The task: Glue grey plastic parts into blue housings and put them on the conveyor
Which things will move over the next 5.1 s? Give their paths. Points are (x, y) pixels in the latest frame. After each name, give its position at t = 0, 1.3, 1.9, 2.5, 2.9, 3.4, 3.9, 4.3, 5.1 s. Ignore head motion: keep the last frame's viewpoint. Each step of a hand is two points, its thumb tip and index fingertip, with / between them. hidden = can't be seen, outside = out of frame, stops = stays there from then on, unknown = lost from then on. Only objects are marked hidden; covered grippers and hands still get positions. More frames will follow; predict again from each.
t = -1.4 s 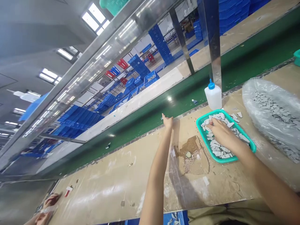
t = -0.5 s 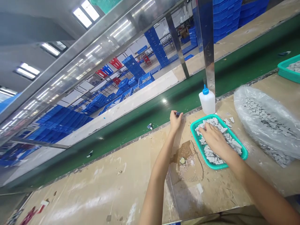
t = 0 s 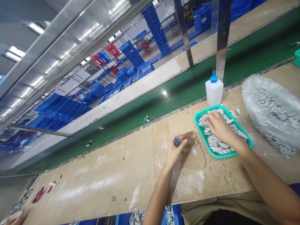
blue plastic housing: (177, 142) (145, 149) (151, 150) (148, 149) (149, 148) (170, 146) (169, 147) (169, 147) (172, 143)
small grey plastic part: hidden (180, 148) (180, 150) (179, 149) (179, 148) (182, 138) (180, 142) (180, 142) hidden
left hand: (187, 140)/(184, 136) (168, 137)/(168, 134) (170, 137)/(171, 134) (166, 136)/(169, 134) (167, 137)/(169, 135) (184, 146)/(184, 141) (184, 149)/(183, 142) (184, 146)/(184, 142) (176, 145)/(174, 137)
right hand: (205, 122)/(204, 123) (183, 150)/(182, 149) (184, 152)/(182, 151) (184, 150)/(179, 149) (185, 150)/(179, 150) (186, 139)/(180, 136) (187, 142)/(177, 141) (186, 142)/(179, 144) (197, 126)/(192, 122)

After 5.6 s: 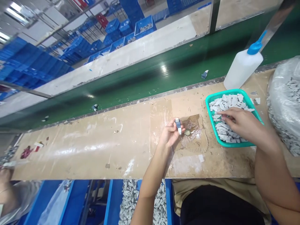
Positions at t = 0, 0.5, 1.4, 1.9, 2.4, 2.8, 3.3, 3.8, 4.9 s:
blue plastic housing: (178, 125) (190, 136) (188, 139) (174, 113) (134, 109) (106, 106) stops
blue plastic housing: (205, 74) (205, 74) (205, 74) (205, 74) (205, 74) (173, 81) (177, 115) (168, 123) (169, 115)
small grey plastic part: hidden hidden hidden hidden hidden (227, 119) (212, 119) (191, 121) (184, 133)
left hand: (180, 128)/(176, 123) (189, 127)/(196, 130) (191, 143)/(193, 138) (178, 110)/(178, 110) unknown
right hand: (222, 115)/(215, 113) (197, 134)/(192, 134) (195, 140)/(194, 140) (217, 114)/(216, 111) (224, 129)/(219, 125) (225, 120)/(225, 119) (212, 120)/(210, 115) (189, 124)/(190, 120) (189, 135)/(184, 134)

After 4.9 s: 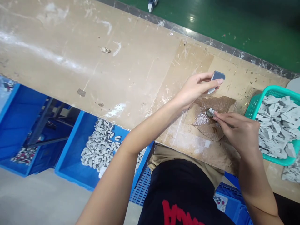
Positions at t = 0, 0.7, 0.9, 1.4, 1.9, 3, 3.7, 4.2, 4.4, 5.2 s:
blue plastic housing: (218, 77) (224, 99) (231, 109) (232, 111) (222, 108) (194, 77) (182, 49) (175, 30) stops
blue plastic housing: hidden outside outside outside outside outside outside outside outside (252, 83)
small grey plastic part: (211, 112) (254, 105) (248, 108) (240, 108) (230, 104) hidden hidden hidden hidden hidden
small grey plastic part: hidden hidden hidden hidden hidden hidden hidden (285, 110) (298, 112) (221, 111)
left hand: (224, 80)/(223, 81) (225, 108)/(227, 100) (231, 119)/(231, 109) (236, 121)/(234, 112) (224, 113)/(235, 104) (224, 79)/(212, 69) (228, 28)/(226, 22) (254, 38)/(256, 33) (258, 46)/(259, 44) (223, 91)/(221, 83)
right hand: (217, 118)/(211, 114) (249, 112)/(267, 105) (248, 115)/(263, 107) (244, 117)/(251, 108) (240, 117)/(233, 108) (259, 122)/(254, 115) (285, 114)/(278, 115) (289, 114)/(275, 108) outside/(285, 110) (225, 116)/(218, 113)

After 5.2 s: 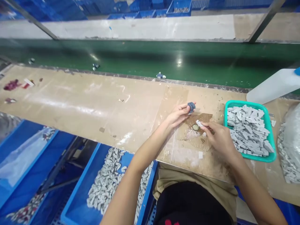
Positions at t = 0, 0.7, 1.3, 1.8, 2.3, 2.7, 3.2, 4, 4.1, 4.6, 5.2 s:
blue plastic housing: (191, 106) (169, 110) (190, 114) (200, 120) (200, 119) (202, 121) (202, 121) (192, 120) (192, 121) (195, 128) (185, 115)
small grey plastic part: (199, 124) (194, 126) (211, 116) (208, 120) (206, 121) (205, 121) (203, 119) hidden hidden hidden hidden
left hand: (192, 110)/(192, 106) (190, 104)/(190, 101) (201, 122)/(198, 116) (206, 129)/(203, 122) (207, 128)/(203, 122) (207, 127)/(204, 122) (206, 126)/(203, 121) (194, 120)/(193, 112) (195, 122)/(193, 113) (203, 125)/(200, 121) (195, 113)/(192, 112)
right hand: (202, 127)/(199, 126) (198, 130)/(194, 128) (215, 121)/(214, 116) (215, 124)/(211, 120) (214, 127)/(208, 121) (215, 125)/(204, 121) (214, 128)/(202, 121) (239, 115)/(242, 104) (245, 114)/(248, 103) (213, 126)/(207, 116) (232, 124)/(228, 121)

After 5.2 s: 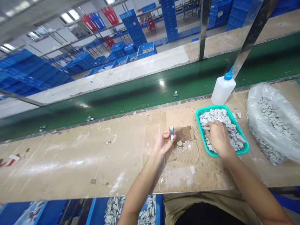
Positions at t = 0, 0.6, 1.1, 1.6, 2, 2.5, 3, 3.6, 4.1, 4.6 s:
blue plastic housing: (172, 133) (156, 96) (63, 134) stops
blue plastic housing: (176, 94) (176, 94) (182, 91) (177, 106) (169, 126) (146, 136) (151, 135) (153, 135) stops
small grey plastic part: hidden hidden (199, 120) (197, 120) (192, 127) (176, 142) (175, 143) (175, 143) (175, 141) (177, 138)
left hand: (173, 132)/(171, 131) (157, 96)/(149, 93) (167, 97)/(166, 96) unknown
right hand: (208, 129)/(206, 126) (212, 128)/(203, 124) (205, 126)/(198, 122) (202, 125)/(197, 122) (195, 130)/(190, 128) (181, 145)/(178, 144) (180, 146)/(177, 144) (180, 146)/(176, 145) (182, 144)/(175, 142) (183, 141)/(177, 138)

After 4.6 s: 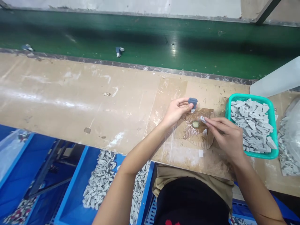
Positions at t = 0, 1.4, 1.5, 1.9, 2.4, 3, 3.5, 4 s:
blue plastic housing: (193, 103) (209, 118) (210, 118) (214, 117) (215, 122) (209, 120) (197, 96) (203, 59)
left hand: (197, 105)/(195, 103) (208, 124)/(206, 118) (207, 124)/(206, 118) (207, 123)/(206, 116) (216, 126)/(206, 120) (200, 124)/(200, 114) (190, 97)/(187, 92) (196, 66)/(195, 60)
right hand: (209, 125)/(203, 119) (213, 124)/(204, 119) (213, 124)/(203, 119) (216, 124)/(204, 117) (203, 130)/(201, 114) (253, 111)/(240, 109) (233, 119)/(229, 114) (238, 117)/(229, 117)

